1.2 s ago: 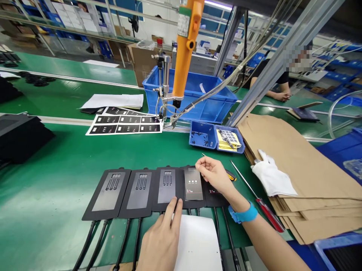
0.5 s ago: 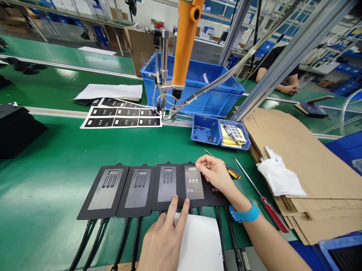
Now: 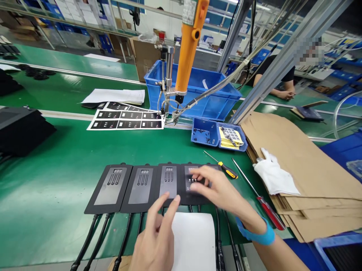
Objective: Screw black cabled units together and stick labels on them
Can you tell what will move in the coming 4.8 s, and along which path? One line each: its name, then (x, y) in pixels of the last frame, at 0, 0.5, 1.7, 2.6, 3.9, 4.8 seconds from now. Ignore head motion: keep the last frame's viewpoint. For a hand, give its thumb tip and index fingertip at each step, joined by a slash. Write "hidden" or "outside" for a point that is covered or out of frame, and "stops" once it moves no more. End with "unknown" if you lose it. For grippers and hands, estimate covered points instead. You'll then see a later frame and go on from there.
black panel label: hidden (170, 241) (159, 218) (164, 182) (154, 187) (154, 187)
black panel label: hidden (141, 257) (136, 241) hidden (122, 253) (92, 264)
white label backing sheet: (192, 242) (157, 253) (153, 240) (168, 241) (138, 255) (106, 257)
left hand: (161, 224)/(175, 200) (143, 229)/(150, 208) (133, 217)/(146, 205) (132, 233)/(160, 201) (114, 223)/(120, 200) (83, 233)/(108, 224)
right hand: (193, 188)/(189, 177) outside/(170, 267) (180, 190)/(177, 193) (169, 164)/(171, 167) (140, 225)/(138, 215) (113, 251)/(109, 249)

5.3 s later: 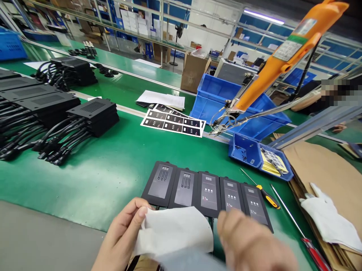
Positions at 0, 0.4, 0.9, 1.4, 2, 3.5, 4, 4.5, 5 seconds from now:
black panel label: (190, 197) (199, 171) (185, 187) (185, 188) (184, 187) hidden hidden (185, 192) (185, 192)
black panel label: hidden hidden hidden hidden hidden outside hidden (356, 244) (172, 179)
white label backing sheet: (174, 232) (151, 253) (174, 247) (178, 247) (176, 246) hidden hidden hidden hidden
white sheet with black labels: hidden hidden hidden hidden hidden (206, 179) (189, 154) (172, 127) (172, 127)
left hand: (150, 206)/(151, 217) (153, 221)/(164, 241) (151, 221)/(171, 206) (157, 223)/(175, 206) (153, 223)/(172, 203) unknown

